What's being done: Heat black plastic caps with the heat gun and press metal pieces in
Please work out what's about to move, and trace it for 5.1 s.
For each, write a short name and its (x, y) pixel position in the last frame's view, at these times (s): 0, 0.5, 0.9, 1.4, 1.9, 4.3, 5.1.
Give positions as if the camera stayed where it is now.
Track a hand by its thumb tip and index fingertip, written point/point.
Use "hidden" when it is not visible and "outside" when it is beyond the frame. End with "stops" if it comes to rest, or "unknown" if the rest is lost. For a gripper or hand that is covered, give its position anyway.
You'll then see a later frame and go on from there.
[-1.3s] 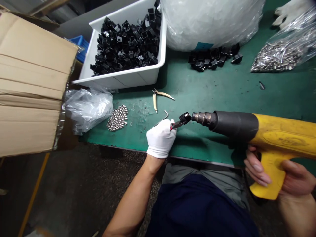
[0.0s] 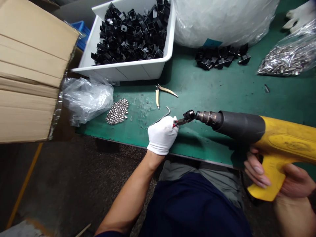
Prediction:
yellow heat gun: (276, 138) (276, 138) (277, 138) (277, 138) (278, 138) outside outside
red and black pliers: (175, 124) (176, 124) (176, 124) (177, 124) (177, 124) (179, 140) (205, 152)
black plastic cap: (189, 116) (190, 116) (190, 116) (191, 116) (192, 116) (173, 125) (199, 133)
small metal insert: hidden hidden hidden hidden hidden (170, 118) (195, 128)
left hand: (176, 120)/(170, 126) (176, 120)/(170, 126) (176, 120)/(171, 125) (176, 120)/(171, 126) (176, 120)/(171, 126) (190, 138)/(193, 147) (222, 159)/(215, 149)
right hand: (290, 168)/(256, 151) (290, 168)/(256, 152) (291, 169)/(256, 152) (291, 167)/(257, 151) (292, 169)/(258, 151) (227, 166)/(227, 141) (215, 174)/(203, 164)

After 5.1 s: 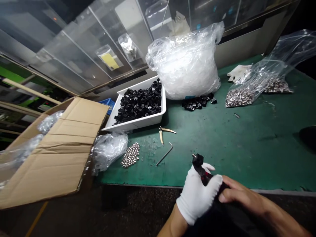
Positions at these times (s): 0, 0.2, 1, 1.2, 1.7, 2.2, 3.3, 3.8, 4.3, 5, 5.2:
red and black pliers: (207, 176) (214, 179) (234, 178) (229, 176) (224, 178) (219, 176) (220, 176) (224, 184) (230, 187) stops
black plastic cap: (198, 160) (207, 162) (224, 170) (220, 168) (215, 172) (207, 171) (203, 168) (206, 172) (214, 175) (210, 174) (212, 171)
metal hex key: (165, 155) (165, 155) (178, 157) (185, 166) (188, 173) (190, 174) (191, 172) (193, 174) (201, 175) (198, 172) (199, 171)
small metal insert: (194, 156) (203, 156) (222, 165) (218, 163) (212, 167) (204, 168) (199, 167) (201, 171) (209, 173) (206, 171) (207, 169)
left hand: (219, 180)/(214, 172) (186, 170)/(183, 156) (180, 158)/(181, 159) (186, 170)/(189, 172) (189, 174)/(192, 175) (191, 175)/(193, 185) (192, 174)/(194, 176) (194, 177)/(199, 186) (201, 178)/(204, 190) (199, 175)/(200, 187) (201, 175)/(202, 187)
right hand: (221, 197)/(210, 191) (222, 180)/(209, 191) (238, 180)/(222, 177) (233, 180)/(222, 178) (226, 181)/(220, 179) (222, 180)/(217, 177) (227, 189)/(216, 175) (226, 196)/(225, 197) (239, 209)/(228, 198) (236, 210)/(227, 201) (234, 209)/(227, 202)

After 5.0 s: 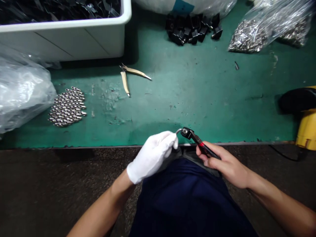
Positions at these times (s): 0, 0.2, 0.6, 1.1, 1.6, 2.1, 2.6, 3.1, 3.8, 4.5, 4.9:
red and black pliers: (201, 145) (203, 145) (201, 145) (200, 145) (198, 145) (198, 145) (197, 144) (203, 143) (213, 143) (217, 145) (214, 147)
black plastic cap: (187, 133) (190, 130) (190, 130) (192, 129) (192, 128) (192, 127) (192, 124) (195, 125) (198, 129) (201, 132) (199, 134)
metal hex key: (176, 134) (178, 132) (178, 131) (181, 132) (181, 132) (181, 132) (182, 131) (186, 130) (188, 133) (190, 136) (186, 136)
small metal insert: (184, 131) (186, 129) (187, 128) (189, 127) (188, 127) (188, 126) (188, 124) (192, 125) (196, 129) (197, 131) (194, 130)
left hand: (177, 136)/(176, 149) (180, 136)/(178, 149) (178, 137)/(180, 148) (181, 137)/(183, 148) (180, 137)/(184, 148) (180, 138)/(185, 148) (181, 137)/(188, 147) (185, 137)/(189, 146) (188, 136)/(185, 147) (193, 136)/(185, 148) (189, 135)/(185, 150)
right hand: (206, 163)/(199, 157) (204, 163)/(199, 158) (201, 163)/(195, 157) (197, 163)/(193, 158) (193, 165)/(190, 158) (192, 167)/(189, 158) (188, 163)/(185, 154) (198, 160)/(194, 154) (215, 154)/(211, 154) (223, 160)/(215, 156) (221, 168)/(211, 161)

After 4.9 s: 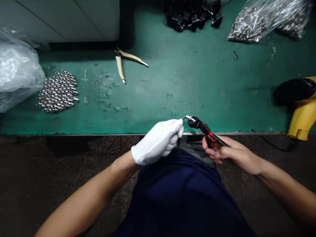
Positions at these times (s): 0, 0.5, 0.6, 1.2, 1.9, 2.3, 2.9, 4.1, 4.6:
red and black pliers: (209, 135) (205, 134) (204, 134) (203, 104) (201, 77) (214, 88) (197, 108) (188, 101) (187, 109)
metal hex key: (181, 122) (175, 124) (174, 124) (144, 122) (142, 110) (165, 99) (162, 95) (158, 97) (143, 95)
small metal insert: (190, 118) (177, 114) (176, 116) (146, 113) (148, 102) (171, 94) (176, 96) (175, 98) (180, 90)
left hand: (184, 122)/(180, 137) (174, 123)/(164, 138) (173, 124)/(163, 139) (145, 121)/(142, 138) (145, 111)/(148, 120) (166, 103)/(169, 110) (160, 103)/(158, 99) (158, 103)/(157, 102) (174, 114)/(163, 93)
right hand: (215, 154)/(205, 148) (210, 154)/(200, 148) (208, 153)/(198, 148) unknown

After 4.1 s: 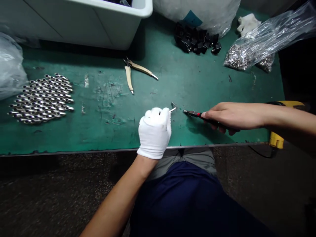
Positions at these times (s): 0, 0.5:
red and black pliers: (200, 116) (202, 124)
metal hex key: (171, 111) (162, 109)
small metal insert: (185, 111) (192, 104)
left hand: (170, 116)/(166, 114) (191, 128)/(181, 108)
right hand: (199, 116)/(212, 128) (209, 126)/(194, 133)

